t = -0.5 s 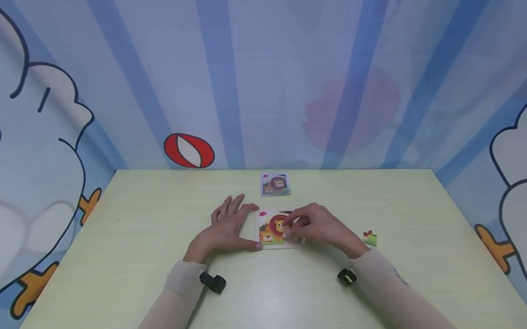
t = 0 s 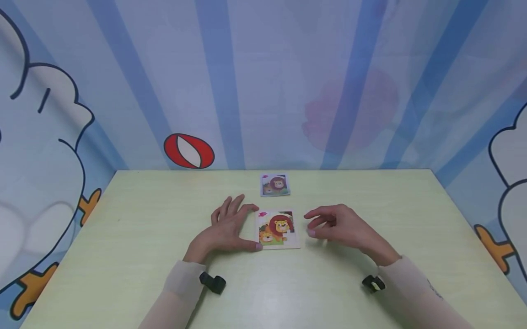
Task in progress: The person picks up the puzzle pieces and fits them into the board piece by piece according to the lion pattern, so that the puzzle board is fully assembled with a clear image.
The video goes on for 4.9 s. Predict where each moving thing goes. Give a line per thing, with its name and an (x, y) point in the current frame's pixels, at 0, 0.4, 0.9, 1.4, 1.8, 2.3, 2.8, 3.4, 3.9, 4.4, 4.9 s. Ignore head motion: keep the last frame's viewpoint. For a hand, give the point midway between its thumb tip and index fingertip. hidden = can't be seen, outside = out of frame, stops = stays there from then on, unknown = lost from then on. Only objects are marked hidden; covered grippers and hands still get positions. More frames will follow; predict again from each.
green and red puzzle piece: (370, 239) (370, 239) (370, 239) (370, 237) (370, 236) (354, 228) (333, 224) (314, 225) (296, 233) (291, 236) (291, 239)
right hand: (303, 220) (324, 216) (350, 221) (360, 229) (359, 230) (345, 216) (326, 214) (307, 215) (291, 222) (286, 226) (285, 227)

